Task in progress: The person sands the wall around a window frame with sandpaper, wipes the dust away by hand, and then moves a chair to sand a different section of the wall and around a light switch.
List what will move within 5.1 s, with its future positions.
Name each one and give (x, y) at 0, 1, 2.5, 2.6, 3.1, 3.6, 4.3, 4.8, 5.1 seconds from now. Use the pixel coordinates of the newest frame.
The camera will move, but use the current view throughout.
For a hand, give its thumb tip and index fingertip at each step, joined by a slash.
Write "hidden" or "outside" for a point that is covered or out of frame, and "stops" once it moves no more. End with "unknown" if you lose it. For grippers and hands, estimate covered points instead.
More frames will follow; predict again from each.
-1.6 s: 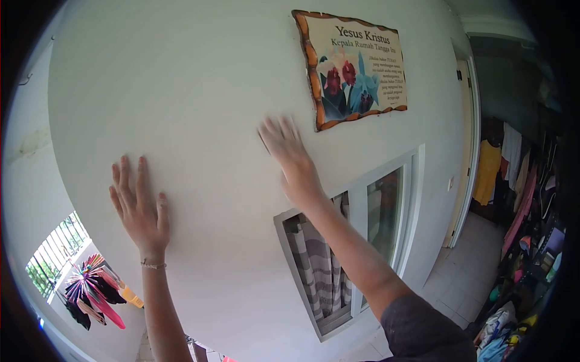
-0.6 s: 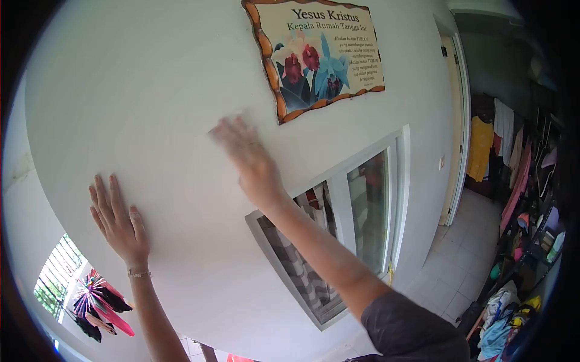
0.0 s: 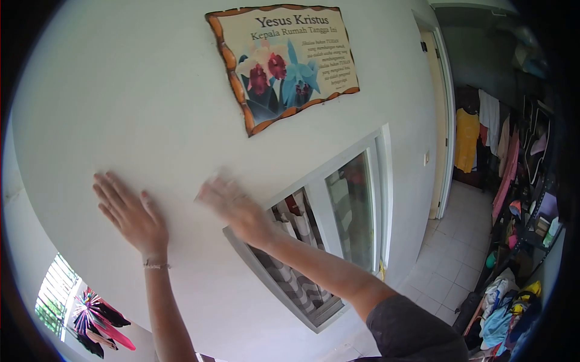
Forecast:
folded piece of sandpaper: (216, 187) (393, 200) outside outside outside outside (419, 293) (424, 279) (421, 273)
left hand: (141, 191)/(106, 172) (205, 175)/(170, 148) outside outside outside/(324, 361) (391, 310)/(393, 309) (361, 329)/(361, 329) (383, 330)/(381, 331) outside
right hand: (229, 206)/(204, 195) (391, 212)/(395, 199) outside outside outside outside (420, 297)/(419, 291) (424, 278)/(423, 279) (421, 274)/(422, 272)

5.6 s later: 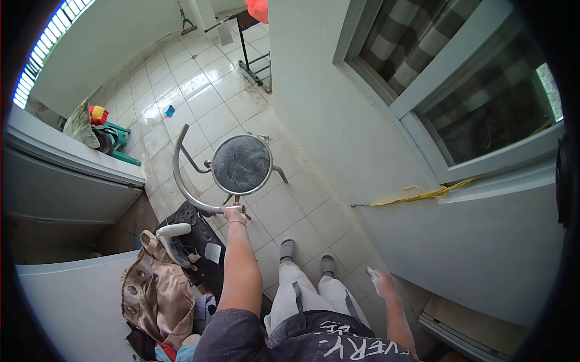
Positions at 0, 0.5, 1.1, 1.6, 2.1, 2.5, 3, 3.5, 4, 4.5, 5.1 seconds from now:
folded piece of sandpaper: (372, 273) (394, 298) (418, 301) (499, 313) (489, 315) (487, 308) hidden hidden hidden hidden hidden
metal chair with round black seat: (242, 165) (277, 213) (324, 268) (345, 301) (350, 300) stops
left hand: (218, 208)/(229, 204) (253, 269)/(266, 264) (311, 325)/(322, 318) (334, 352)/(339, 346) (347, 353)/(332, 361) (348, 361)/outside (335, 356)/(317, 351) unknown
right hand: (372, 278)/(372, 273) (394, 298)/(394, 297) (419, 300)/(419, 299) (495, 317)/(497, 317) (489, 316)/(491, 316) (488, 310)/(489, 310) unknown

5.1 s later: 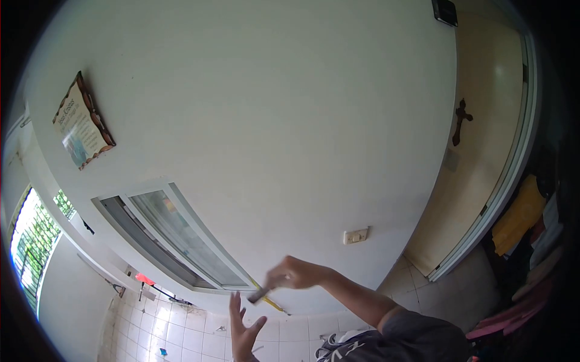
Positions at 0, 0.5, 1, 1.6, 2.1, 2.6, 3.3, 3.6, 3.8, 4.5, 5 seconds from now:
folded piece of sandpaper: (260, 293) (298, 272) (289, 282) (234, 185) (257, 188) (250, 188) (227, 180) (289, 163) (214, 177) (176, 198) (196, 187)
left hand: (261, 314)/(238, 294) (299, 275)/(304, 266) (288, 284)/(288, 276) (244, 180)/(212, 181) (262, 187)/(244, 173) (260, 188)/(240, 173) (243, 175)/(213, 172) (295, 172)/(276, 152) (225, 173)/(198, 164) (184, 197)/(170, 198) (203, 185)/(184, 173)
right hand: (275, 287)/(267, 288) (429, 213)/(417, 237) (475, 260)/(470, 264) (413, 188)/(430, 170) (427, 188)/(414, 205) (415, 191)/(405, 213) (411, 192)/(402, 216) (411, 193)/(403, 216) (410, 194)/(403, 217) (410, 193)/(401, 217) (408, 182)/(418, 171)

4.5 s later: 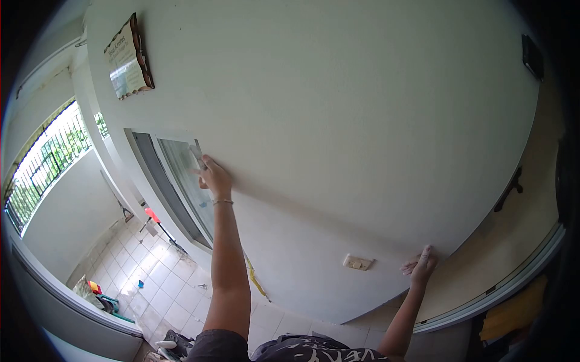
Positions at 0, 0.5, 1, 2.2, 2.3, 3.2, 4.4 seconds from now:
folded piece of sandpaper: (198, 156) (215, 153) (320, 158) (383, 177) (381, 174) (425, 201) (288, 168)
left hand: (204, 157)/(193, 153) (222, 154)/(209, 135) (309, 169)/(315, 145) (360, 186)/(372, 159) (358, 186)/(376, 163) (394, 202)/(431, 194) (309, 175)/(291, 157)
right hand: (430, 246)/(410, 266) (433, 236)/(448, 228) (419, 231)/(447, 223) (395, 232)/(423, 219) (398, 232)/(425, 219) (352, 267)/(380, 245) (432, 321)/(435, 318)

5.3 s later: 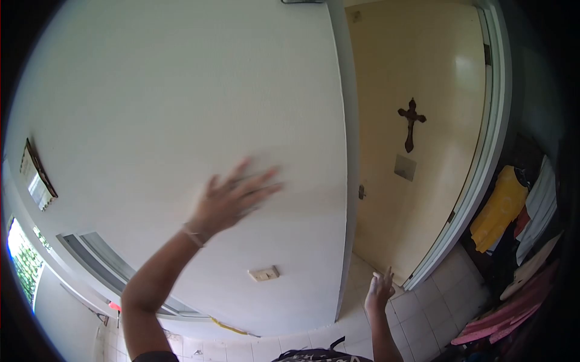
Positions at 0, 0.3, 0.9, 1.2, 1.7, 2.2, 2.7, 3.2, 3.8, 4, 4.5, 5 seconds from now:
folded piece of sandpaper: (254, 192) (339, 172) (326, 185) (292, 217) (348, 198) (329, 178) (329, 164) (330, 226) (328, 258) (334, 228) (334, 259) (327, 261)
left hand: (259, 199)/(281, 185) (331, 181)/(360, 171) (316, 198)/(343, 189) (282, 228)/(307, 219) (337, 205)/(363, 196) (316, 186)/(345, 170) (305, 172)/(337, 152) (307, 229)/(340, 222) (319, 257)/(340, 251) (303, 235)/(332, 220) (323, 260)/(341, 252) (312, 264)/(334, 257)
right hand: (374, 279)/(374, 275) (345, 275)/(345, 269) (363, 229)/(363, 218) (355, 203)/(355, 201) (356, 202)/(352, 201) (354, 205)/(352, 203) (359, 206)/(354, 202) (401, 253)/(399, 252) (384, 265)/(383, 266) (403, 270)/(402, 271) (390, 279)/(389, 280) (386, 270)/(382, 271)

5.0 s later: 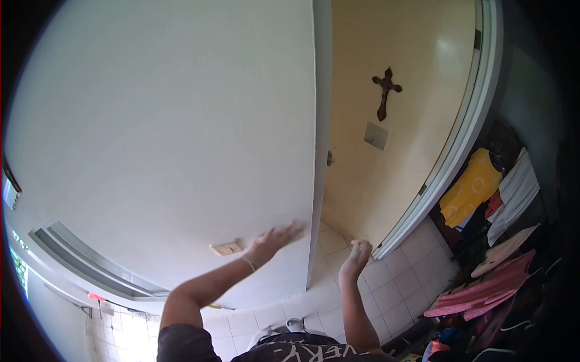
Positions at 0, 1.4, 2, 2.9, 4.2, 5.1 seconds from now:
folded piece of sandpaper: (294, 232) (286, 235) (204, 127) (196, 130) (223, 71) (101, 78)
left hand: (278, 236)/(302, 228) (207, 303)/(212, 298) (175, 300)/(182, 295) (157, 262)/(159, 249) (134, 217)/(121, 194) (151, 230)/(124, 225)
right hand: (358, 243)/(354, 243) (268, 242)/(284, 227) (178, 149)/(195, 102) (195, 151)/(168, 122) (216, 98)/(197, 54) (105, 107)/(84, 72)

